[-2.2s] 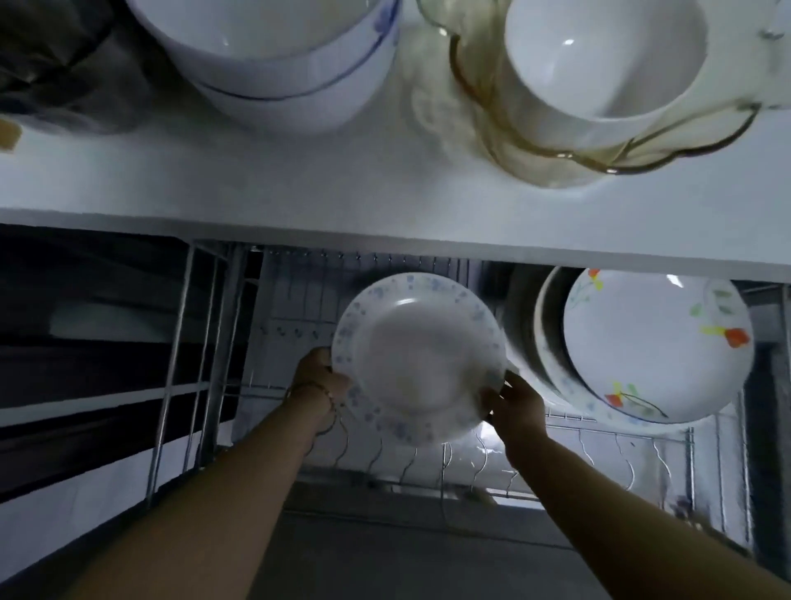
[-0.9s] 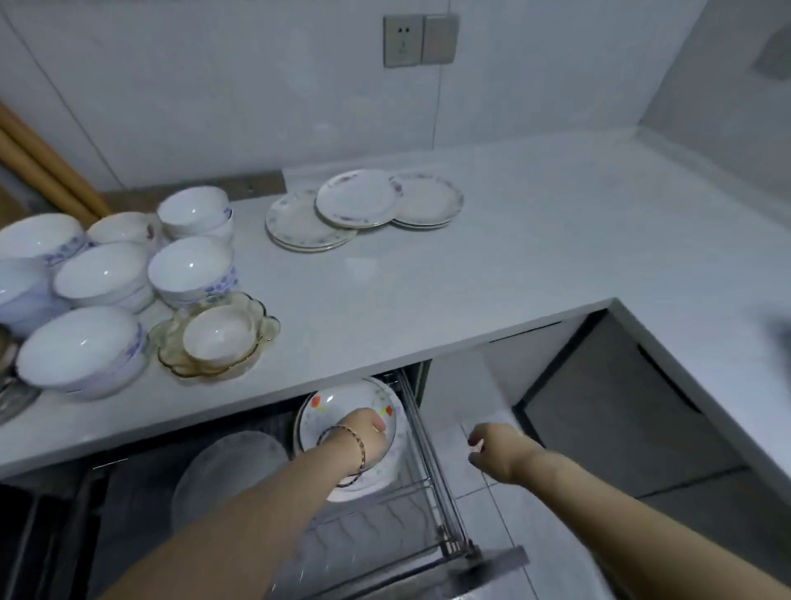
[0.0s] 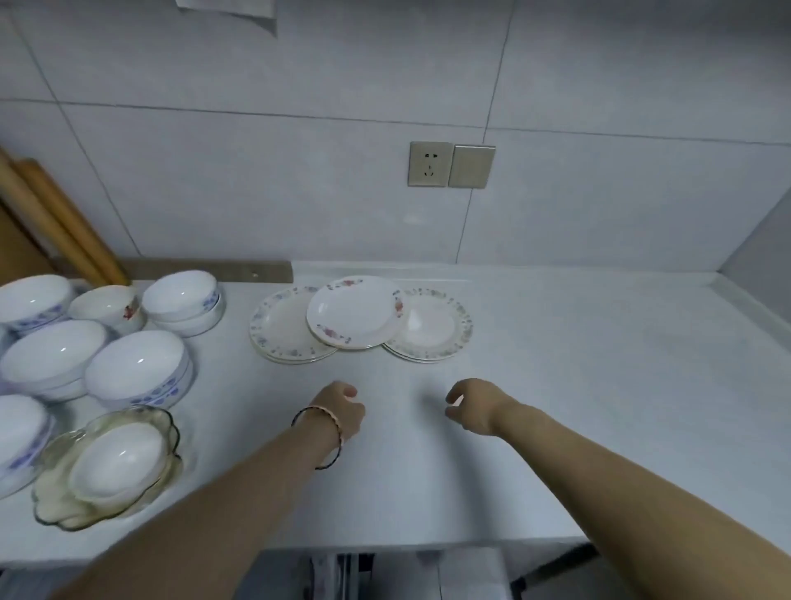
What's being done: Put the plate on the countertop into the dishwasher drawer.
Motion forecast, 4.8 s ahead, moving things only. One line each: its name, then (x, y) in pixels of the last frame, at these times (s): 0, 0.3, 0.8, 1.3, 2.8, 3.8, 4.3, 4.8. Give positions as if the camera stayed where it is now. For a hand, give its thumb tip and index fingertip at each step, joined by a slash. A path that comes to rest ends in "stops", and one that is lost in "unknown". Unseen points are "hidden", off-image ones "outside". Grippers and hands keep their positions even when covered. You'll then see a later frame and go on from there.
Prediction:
white plate with red flowers: (357, 312) (357, 312) (362, 316) (309, 364) outside outside outside outside
left hand: (353, 406)/(353, 393) (341, 329)/(319, 321) (327, 335)/(317, 337) (269, 419)/(250, 398) outside outside outside outside
right hand: (450, 406)/(451, 401) (414, 321)/(423, 318) (397, 313)/(397, 316) (364, 362)/(357, 353) outside outside outside outside

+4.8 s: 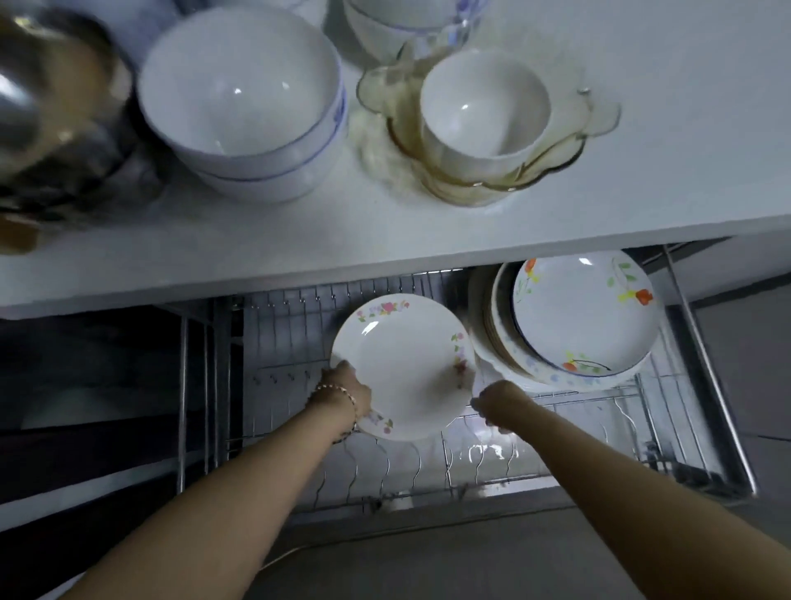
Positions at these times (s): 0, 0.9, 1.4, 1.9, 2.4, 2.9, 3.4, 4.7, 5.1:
stack of plates with grey-green floral rims: outside outside outside outside outside outside outside (403, 379) (405, 365)
left hand: (360, 389)/(354, 378) outside unknown
right hand: (477, 396)/(483, 405) outside outside outside outside outside outside (468, 388)/(467, 387) (476, 385)/(468, 366)

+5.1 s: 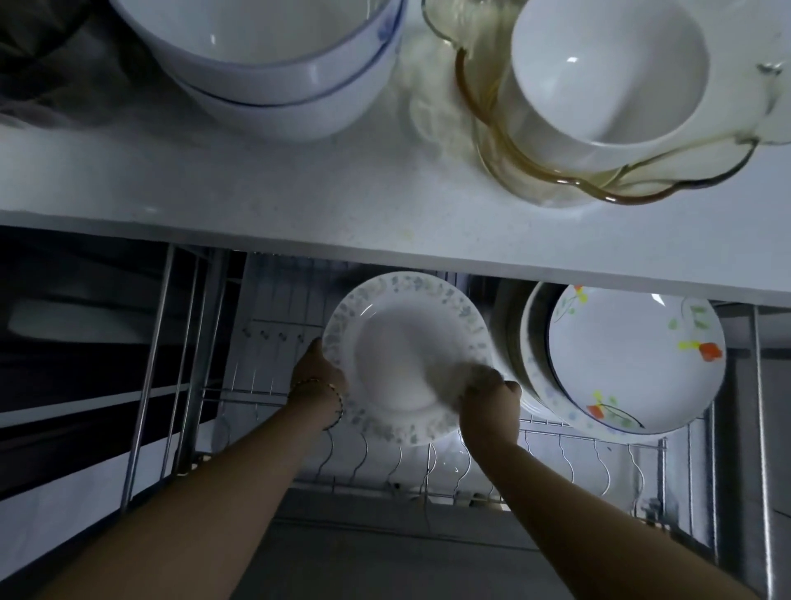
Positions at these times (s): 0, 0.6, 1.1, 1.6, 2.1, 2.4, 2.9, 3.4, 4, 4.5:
stack of plates with grey-green floral rims: (407, 358) (425, 356) stops
stack of plates with blue floral rims: outside outside outside outside outside outside outside outside outside (516, 522)
left hand: (336, 364)/(334, 347) (370, 383)/(351, 347) outside unknown
right hand: (480, 398)/(476, 373) (497, 425)/(498, 433) outside unknown

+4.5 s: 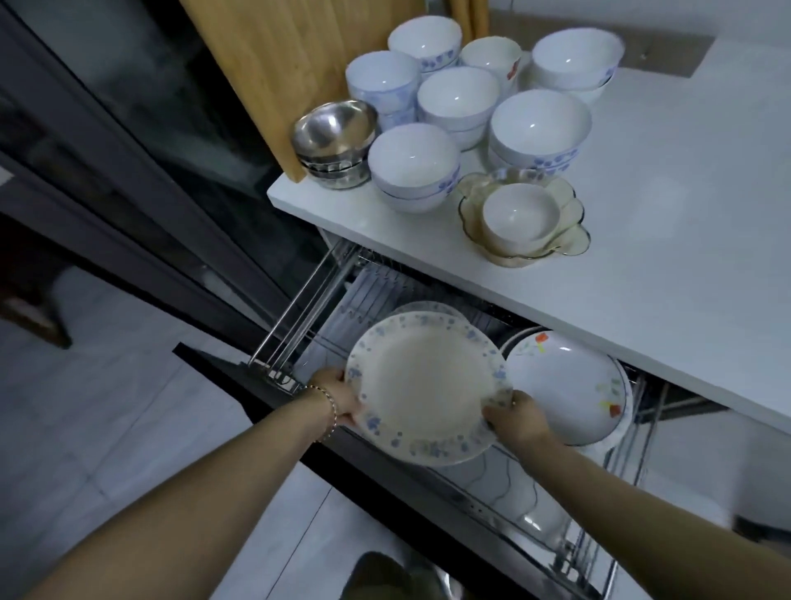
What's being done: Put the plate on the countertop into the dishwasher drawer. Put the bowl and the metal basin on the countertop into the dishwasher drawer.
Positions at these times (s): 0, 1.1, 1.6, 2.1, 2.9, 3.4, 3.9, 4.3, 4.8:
stack of plates with blue floral rims: (428, 387) (421, 349) stops
amber glass dish holding small white bowls: (520, 218) (520, 218) (520, 218) (517, 227) (318, 303) (363, 287) stops
left hand: (358, 409)/(361, 387) (371, 345)/(381, 323) (391, 323)/(402, 325) (382, 289)/(395, 282) (286, 297)/(309, 281) (304, 293)/(310, 299) (302, 294)/(301, 296) (299, 219)/(303, 214) (300, 176)/(306, 175)
right hand: (487, 407)/(490, 404) (450, 399)/(461, 389) (456, 308)/(452, 322) (494, 254)/(516, 244) (292, 338)/(318, 316) (350, 306)/(370, 302) (352, 315)/(369, 315) (334, 249)/(336, 247) (328, 179)/(333, 180)

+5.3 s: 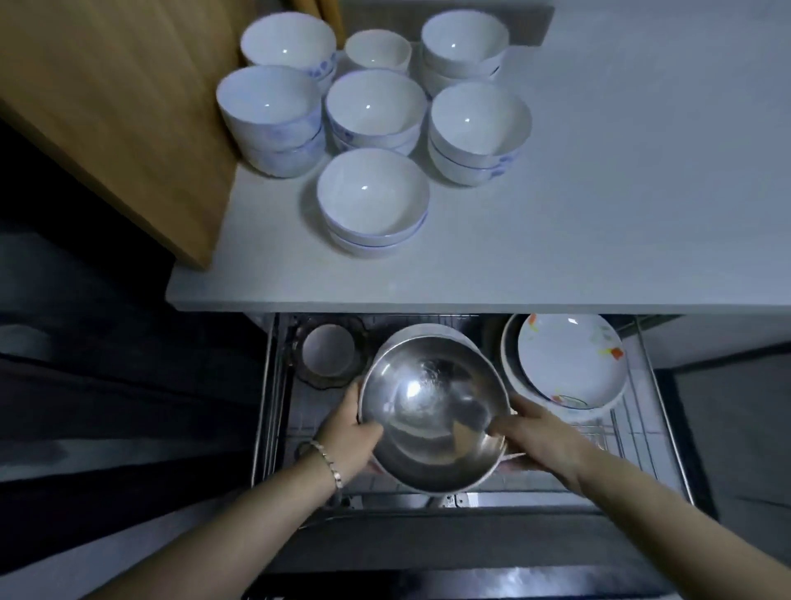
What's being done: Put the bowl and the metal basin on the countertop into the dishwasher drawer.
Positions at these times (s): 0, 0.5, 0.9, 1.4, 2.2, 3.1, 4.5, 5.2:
stack of steel basins: (434, 413) (493, 478) (364, 465) (358, 469) stops
stack of white bowls with blue rims: (373, 200) (373, 200) (373, 200) (373, 200) (376, 203) (581, 482) (623, 452) (623, 452)
left hand: (379, 423)/(390, 370) (469, 460)/(450, 455) (339, 458)/(332, 449) (335, 453)/(317, 451) (347, 212)/(339, 210) (548, 479)/(544, 430) (527, 434)/(523, 429) (336, 278)/(345, 275)
right hand: (482, 428)/(471, 401) (529, 475)/(515, 446) (403, 455)/(395, 429) (390, 467)/(390, 471) (402, 222)/(408, 217) (610, 456)/(588, 434) (628, 437)/(609, 425) (482, 151)/(489, 162)

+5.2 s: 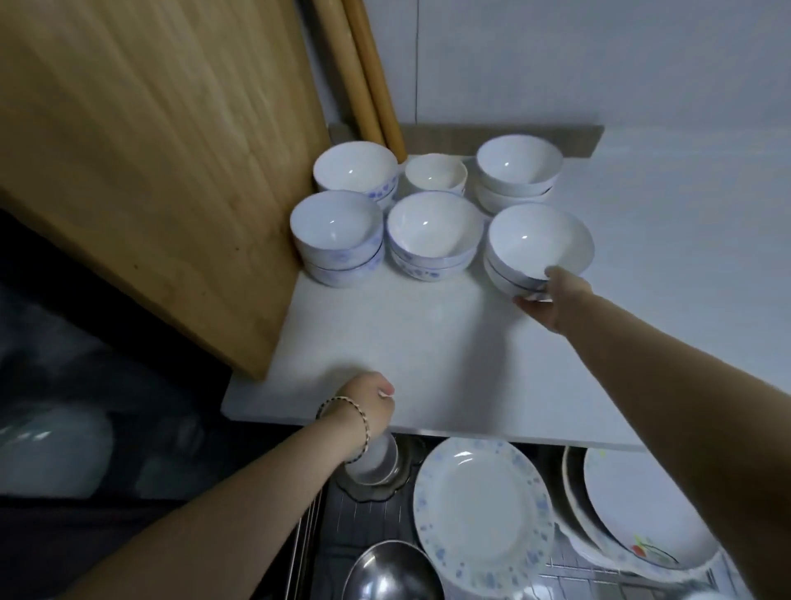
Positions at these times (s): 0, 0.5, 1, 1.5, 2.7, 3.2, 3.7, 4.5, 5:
stack of white bowls with blue flowers: (538, 251) (588, 385) outside outside outside outside stops
stack of white bowls with blue pattern: (434, 234) (434, 234) (434, 234) (434, 234) (434, 234) (434, 234) (434, 234) (461, 280) (635, 580)
left hand: (384, 398)/(393, 391) (539, 378)/(498, 349) outside/(673, 587) outside/(673, 596) outside outside (502, 425)/(502, 419) (394, 331)/(387, 319) (574, 593)/(557, 523)
right hand: (538, 271)/(544, 276) (632, 424)/(610, 410) outside outside outside outside/(756, 578) (594, 415)/(574, 409) (489, 314)/(484, 314) outside/(683, 582)

